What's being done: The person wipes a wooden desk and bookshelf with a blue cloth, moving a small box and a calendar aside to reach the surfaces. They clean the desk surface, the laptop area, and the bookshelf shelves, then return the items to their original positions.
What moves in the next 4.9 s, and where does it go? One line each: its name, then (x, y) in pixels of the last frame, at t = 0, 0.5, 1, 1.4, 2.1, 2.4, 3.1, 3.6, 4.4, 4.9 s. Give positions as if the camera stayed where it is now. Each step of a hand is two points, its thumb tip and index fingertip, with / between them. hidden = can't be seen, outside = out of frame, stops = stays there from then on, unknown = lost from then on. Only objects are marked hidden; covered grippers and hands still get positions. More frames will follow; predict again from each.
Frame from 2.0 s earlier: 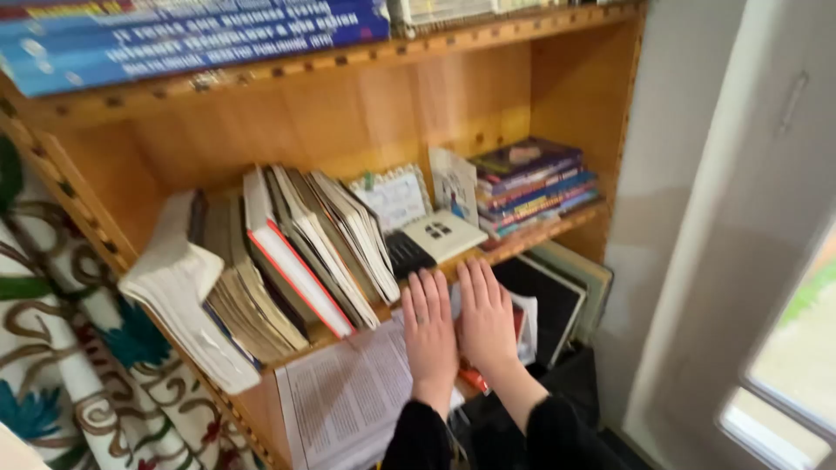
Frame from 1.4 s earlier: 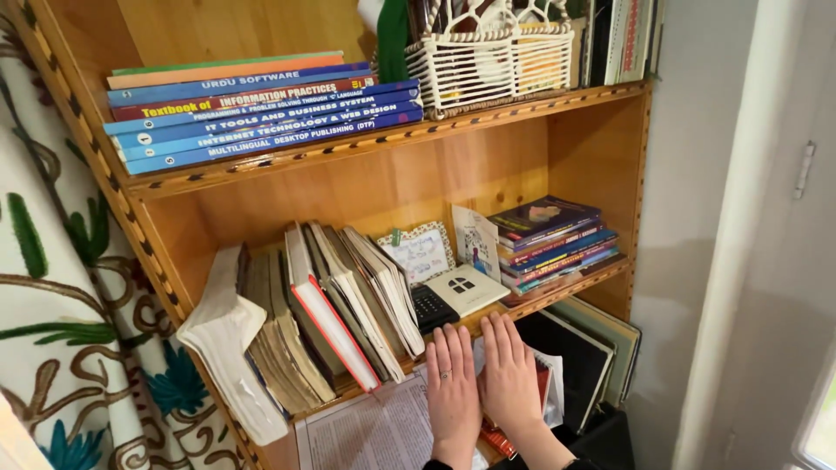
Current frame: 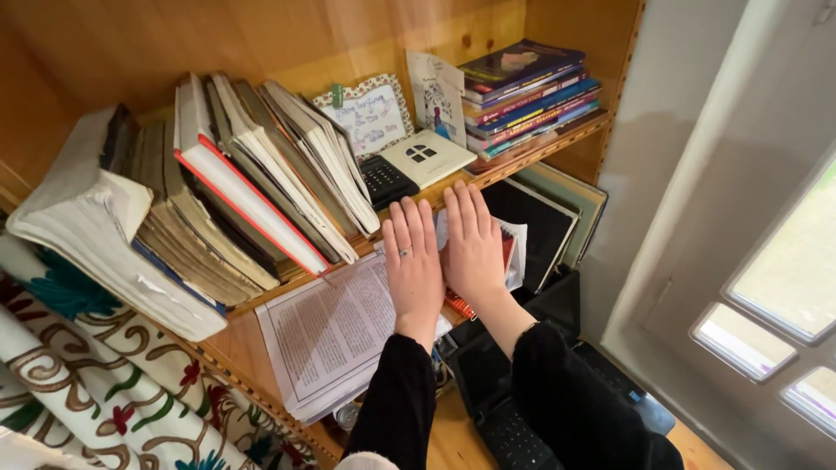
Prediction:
left hand: (419, 242)/(423, 201) (417, 249)/(422, 204) (428, 249)/(422, 207) (421, 250)/(419, 207) (434, 248)/(419, 207) (429, 249)/(418, 208) (425, 249)/(418, 207) (429, 250)/(419, 209) (435, 239)/(425, 205) (437, 242)/(428, 206)
right hand: (451, 233)/(448, 189) (452, 233)/(447, 191) (454, 233)/(443, 190) (453, 238)/(442, 190) (405, 258)/(439, 191) (408, 253)/(440, 192) (424, 242)/(439, 191) (431, 234)/(441, 195) stops

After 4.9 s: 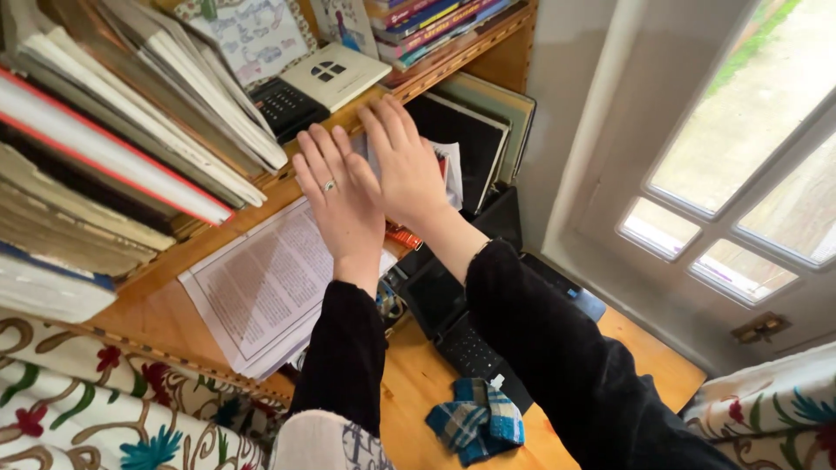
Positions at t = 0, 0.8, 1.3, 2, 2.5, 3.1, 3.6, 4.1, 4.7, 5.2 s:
left hand: (356, 171)/(336, 130) (355, 175)/(330, 133) (352, 183)/(328, 143) outside outside outside outside outside outside outside
right hand: (346, 157)/(359, 106) (343, 161)/(354, 111) (356, 156)/(357, 121) (353, 175)/(361, 129) (354, 174)/(364, 131) (348, 176)/(362, 126) (346, 177)/(359, 129) (349, 178)/(364, 131) (351, 186)/(371, 132) (348, 188)/(369, 131)

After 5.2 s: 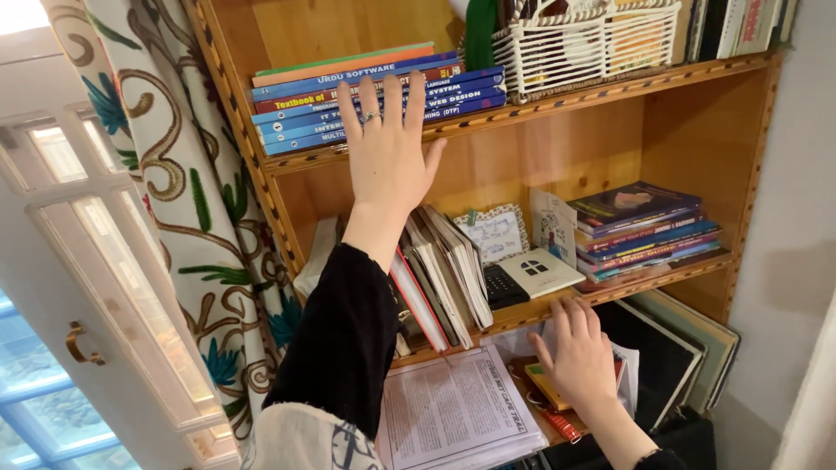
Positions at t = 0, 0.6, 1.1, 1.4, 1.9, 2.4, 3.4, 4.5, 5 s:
left hand: (446, 137)/(414, 73) (457, 125)/(409, 80) (449, 141)/(409, 72) (441, 144)/(409, 72) (436, 142)/(411, 69) (435, 146)/(412, 73) (421, 263)/(497, 205) (561, 401)/(537, 334) (532, 393)/(519, 328)
right hand: (530, 336)/(556, 300) (530, 337)/(554, 303) (530, 336)/(554, 303) (530, 337)/(554, 304) (530, 338)/(554, 303) (531, 340)/(555, 304) (535, 332)/(556, 293) (523, 337)/(538, 305) (527, 338)/(538, 303)

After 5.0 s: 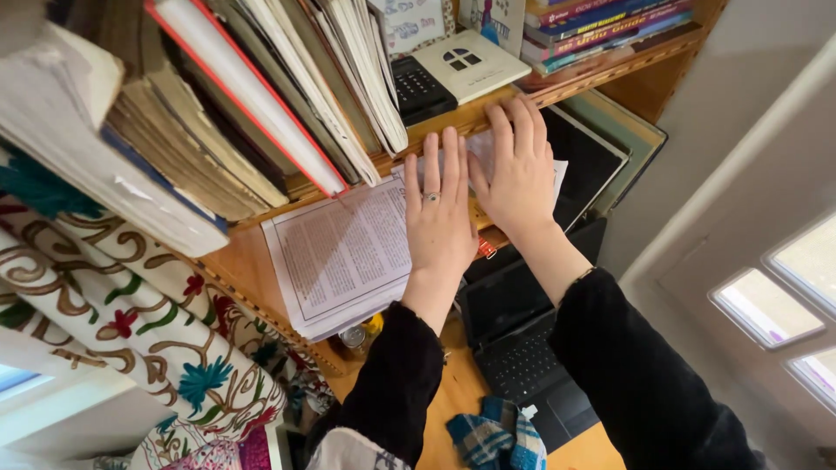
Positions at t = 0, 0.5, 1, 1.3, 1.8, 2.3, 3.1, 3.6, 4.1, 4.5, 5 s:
blue plaid cloth: (496, 439) (496, 439) (496, 439) (496, 439) (531, 419) (597, 401) (593, 388) (595, 383) (644, 377) (588, 375) (614, 341)
left hand: (469, 219)/(460, 142) (469, 208)/(463, 142) (471, 218)/(464, 141) (480, 236)/(466, 171) (511, 413)/(516, 386) (514, 440)/(525, 414) (523, 452)/(525, 425) (523, 449)/(524, 426) (520, 453)/(524, 426) stops
right hand: (468, 153)/(490, 103) (471, 143)/(491, 110) (484, 169)/(494, 105) (485, 200)/(495, 123) outside/(504, 437) (620, 433)/(610, 422) (567, 388)/(555, 367) (568, 382)/(559, 361) (619, 375)/(611, 351) (572, 408)/(550, 400) (575, 337)/(581, 313)

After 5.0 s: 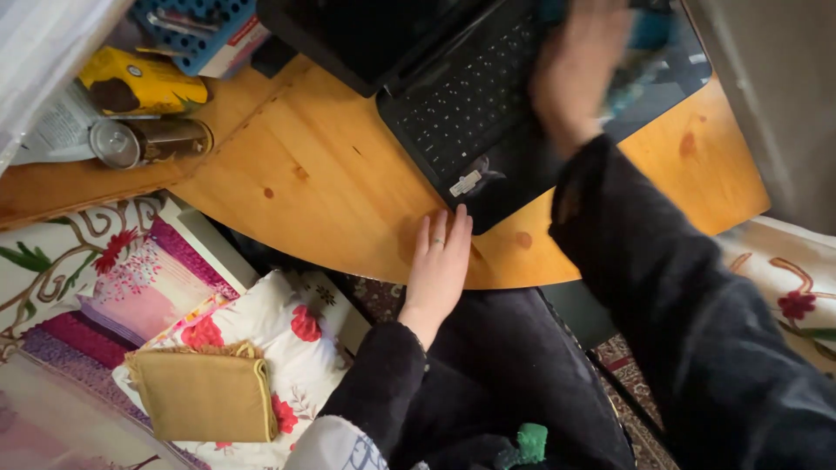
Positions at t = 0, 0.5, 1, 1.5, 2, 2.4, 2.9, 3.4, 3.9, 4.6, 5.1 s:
blue plaid cloth: (637, 46) (440, 132) (437, 108) (679, 95) (525, 252) (644, 218) (580, 224) (278, 172) (254, 261) (507, 344) (452, 406)
left hand: (455, 249)/(468, 216) (411, 240)/(415, 243) (420, 245)/(421, 200) (429, 248)/(441, 207) (430, 249)/(440, 209) (427, 247)/(436, 206) (414, 280)/(417, 242) (298, 301)/(277, 272) (264, 330)/(242, 303) (337, 230)/(307, 166) (300, 221)/(256, 161)
right hand: (560, 41)/outside (423, 186)/(394, 169) (421, 144)/(396, 104) (650, 106)/(664, 61) (515, 281)/(507, 263) (610, 231)/(634, 203) (547, 222)/(571, 190) (298, 158)/(287, 111) (258, 278)/(228, 269) (528, 310)/(506, 296) (489, 278)/(469, 226)

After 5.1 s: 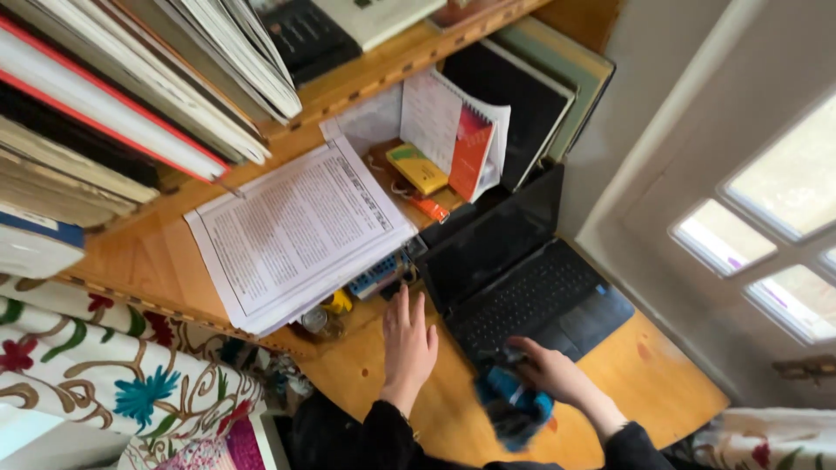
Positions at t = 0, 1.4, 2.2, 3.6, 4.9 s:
blue plaid cloth: (513, 402) (489, 406) (490, 361) (465, 408) (465, 408)
small yellow box: (417, 168) (417, 168) (417, 168) (409, 338) (373, 385)
smartwatch with orange strap: (426, 205) (426, 205) (426, 205) (426, 205) (387, 171)
left hand: (433, 324)/(421, 296) (478, 364)/(462, 366) (442, 257)/(437, 251) (405, 389)/(417, 404) (380, 436)/(392, 441)
right hand: (523, 368)/(509, 342) (486, 378)/(479, 373) (508, 346)/(500, 334) (488, 331)/(475, 323) (405, 175)/(400, 167)

